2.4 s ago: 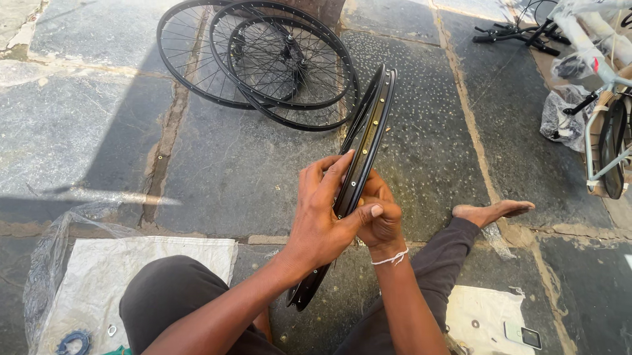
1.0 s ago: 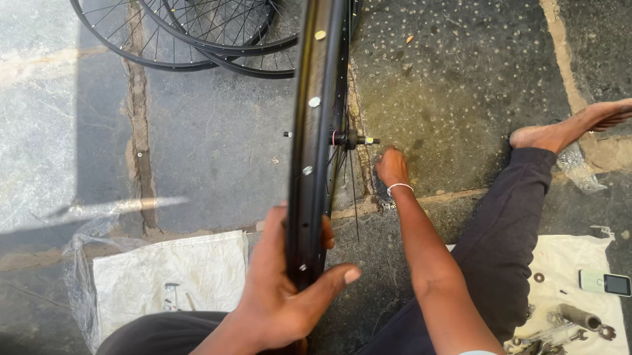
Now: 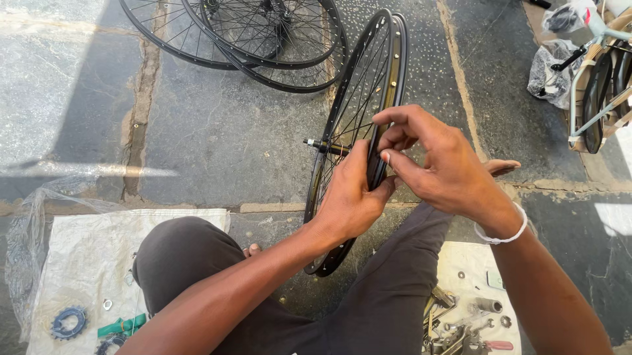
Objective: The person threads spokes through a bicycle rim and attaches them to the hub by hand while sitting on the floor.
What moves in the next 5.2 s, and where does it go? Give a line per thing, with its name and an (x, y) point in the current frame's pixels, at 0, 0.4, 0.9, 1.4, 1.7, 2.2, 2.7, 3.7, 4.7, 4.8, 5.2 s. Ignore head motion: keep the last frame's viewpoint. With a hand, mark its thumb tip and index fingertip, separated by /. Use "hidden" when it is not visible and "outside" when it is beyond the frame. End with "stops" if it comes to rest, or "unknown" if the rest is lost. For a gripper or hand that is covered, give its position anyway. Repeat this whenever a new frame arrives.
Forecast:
black spoked bicycle wheel: (354, 146) (347, 144) (356, 141) (356, 138) (356, 139) (354, 141) (351, 143) (323, 129) (349, 136) (347, 142) (344, 135)
left hand: (397, 179)/(380, 161) (397, 174)/(380, 157) (397, 171)/(363, 117) (392, 169)/(358, 112) (391, 169)/(358, 113) (389, 173)/(356, 114) (361, 210)/(344, 195) (354, 182)/(330, 145) (357, 182)/(347, 152) (359, 187)/(346, 159) (360, 195)/(342, 171)
right hand: (387, 154)/(376, 120) (391, 149)/(391, 115) (392, 160)/(364, 137) (376, 148)/(354, 130) (378, 155)/(354, 136) (370, 146)/(352, 133) (381, 152)/(383, 144) (325, 148)/(326, 159) (385, 159)/(384, 155) (386, 186)/(385, 187) (361, 208)/(365, 206)

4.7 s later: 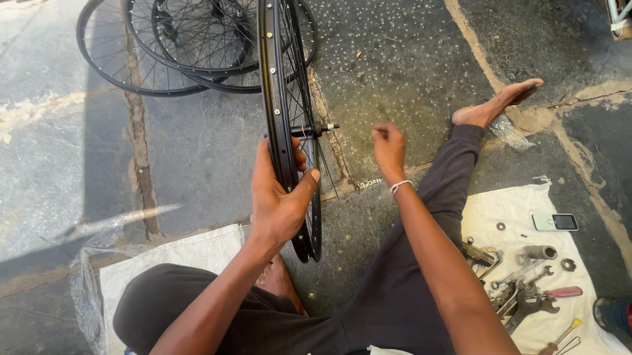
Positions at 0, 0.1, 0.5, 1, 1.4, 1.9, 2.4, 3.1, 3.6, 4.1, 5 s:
small silver spoke nipple: hidden hidden hidden hidden (342, 91) (304, 140) hidden hidden hidden hidden hidden
left hand: (317, 174)/(297, 146) (319, 179)/(296, 155) (320, 188)/(296, 168) (311, 164)/(289, 148) (328, 159)/(306, 140) (334, 164)/(312, 149) (321, 164)/(314, 139) (332, 169)/(271, 109) (333, 172)/(273, 112) (328, 169)/(270, 110) (271, 179)/(232, 136)
right hand: (374, 129)/(373, 124) (390, 154)/(390, 156) (372, 184)/(376, 181) (376, 182)/(383, 177) (350, 93)/(342, 87) (306, 142)/(291, 104) (306, 146)/(308, 133) (323, 128)/(302, 129) (322, 130)/(301, 128) (319, 139)/(294, 125) (258, 87)/(249, 116)

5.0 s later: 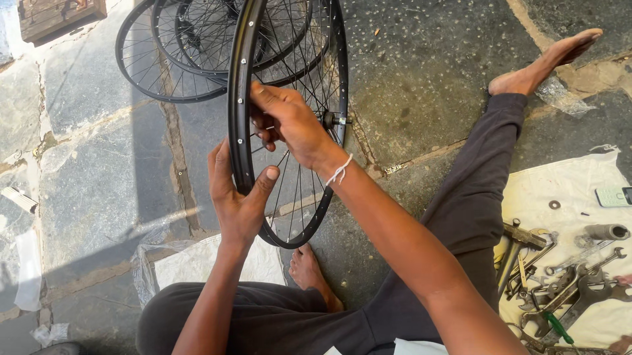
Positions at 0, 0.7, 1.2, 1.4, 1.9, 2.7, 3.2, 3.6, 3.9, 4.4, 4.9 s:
black spoked bicycle wheel: (291, 116) (293, 116) (294, 129) (293, 126) (298, 118) (298, 131) (293, 131) (301, 117) (301, 112) (298, 117) (294, 121)
left hand: (278, 170)/(238, 133) (281, 183)/(240, 139) (325, 181)/(294, 163) (329, 184)/(297, 170) (343, 181)/(319, 146) (357, 167)/(331, 131) (354, 164)/(330, 130) (342, 158)/(269, 110) (337, 160)/(274, 117) (329, 159)/(294, 134) (273, 140)/(264, 137)
right hand: (255, 81)/(251, 111) (272, 120)/(268, 98) (416, 168)/(422, 163) (404, 169)/(409, 164) (398, 144)/(402, 146) (325, 137)/(301, 110) (332, 141)/(310, 109) (335, 119)/(322, 120) (336, 109)/(319, 113) (325, 119)/(309, 115) (295, 129)/(290, 125)

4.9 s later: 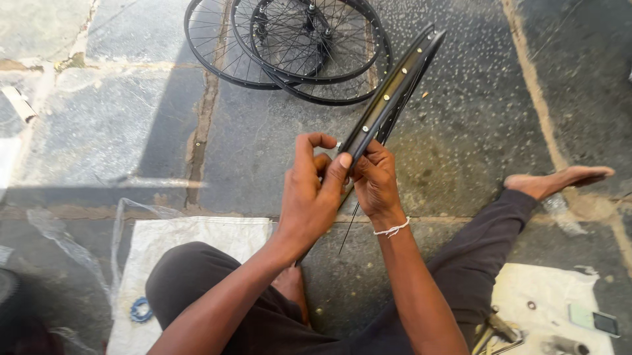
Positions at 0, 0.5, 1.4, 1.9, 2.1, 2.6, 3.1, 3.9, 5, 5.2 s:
black spoked bicycle wheel: (363, 148) (361, 151) (364, 150) (357, 140) (352, 141) (357, 141) (373, 140) (357, 153) (344, 147) (358, 147)
left hand: (345, 158)/(332, 151) (295, 133)/(293, 152) (311, 140)/(306, 143) (324, 138)/(327, 122) (329, 140)/(331, 123) (362, 193)/(326, 131) (377, 199)/(348, 156) (366, 200)/(349, 190) (365, 198)/(345, 178) (366, 201)/(352, 167)
right hand: (357, 154)/(351, 149) (317, 150)/(320, 152) (325, 149)/(306, 155) (340, 150)/(325, 132) (340, 158)/(332, 129) (373, 139)/(365, 113) (397, 115)/(384, 107) (372, 183)/(370, 181) (355, 167)/(355, 178) (369, 178)/(361, 173)

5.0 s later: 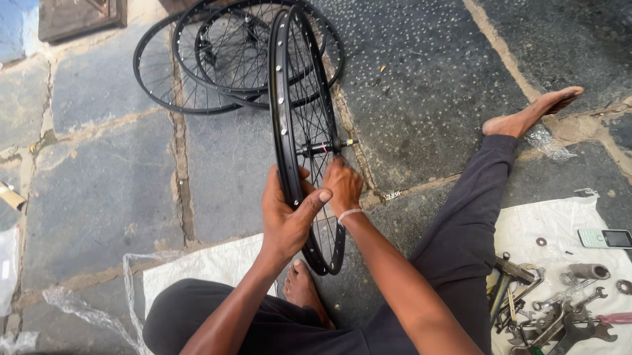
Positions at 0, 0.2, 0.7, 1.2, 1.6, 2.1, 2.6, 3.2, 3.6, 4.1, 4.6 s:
black spoked bicycle wheel: (306, 145) (308, 143) (322, 147) (317, 142) (319, 142) (323, 141) (325, 141) (325, 142) (322, 145) (320, 150) (321, 152)
small silver spoke nipple: hidden hidden hidden hidden hidden hidden hidden hidden hidden (391, 116) (363, 129)
left hand: (328, 191)/(306, 177) (330, 193)/(310, 163) (345, 194)/(321, 168) (348, 194)/(328, 187) (353, 193)/(334, 168) (361, 193)/(344, 173) (361, 194)/(345, 181) (359, 199)/(344, 178) (360, 187)/(341, 159) (358, 187)/(341, 153) (371, 178)/(346, 151)
right hand: (329, 159)/(334, 170) (339, 168)/(330, 165) (403, 174)/(404, 173) (391, 198)/(395, 194) (383, 195)/(390, 194) (377, 199)/(392, 195) (376, 206)/(392, 200) (376, 191)/(385, 192) (407, 142)/(405, 143) (401, 111)/(388, 107) (363, 126)/(354, 128)

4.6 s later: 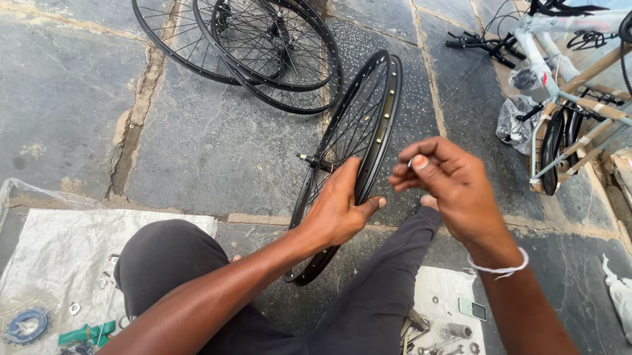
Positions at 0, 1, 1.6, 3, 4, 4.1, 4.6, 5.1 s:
black spoked bicycle wheel: (347, 165) (345, 165) (347, 166) (354, 165) (353, 166) (353, 163) (343, 150) (364, 153)
small silver spoke nipple: (410, 163) (377, 170) hidden hidden hidden hidden hidden hidden
left hand: (382, 203)/(368, 173) (390, 203)/(379, 163) (380, 197)/(374, 171) (374, 200)/(360, 152) (370, 200)/(359, 165) (368, 201)/(357, 167) (360, 190)/(339, 130) (376, 191)/(357, 166)
right hand: (414, 160)/(401, 158) (378, 171)/(383, 146) (377, 176)/(378, 166) (364, 178)/(350, 158) (360, 176)/(349, 149) (360, 167)/(344, 152) (331, 184)/(338, 165) (368, 177)/(372, 171)

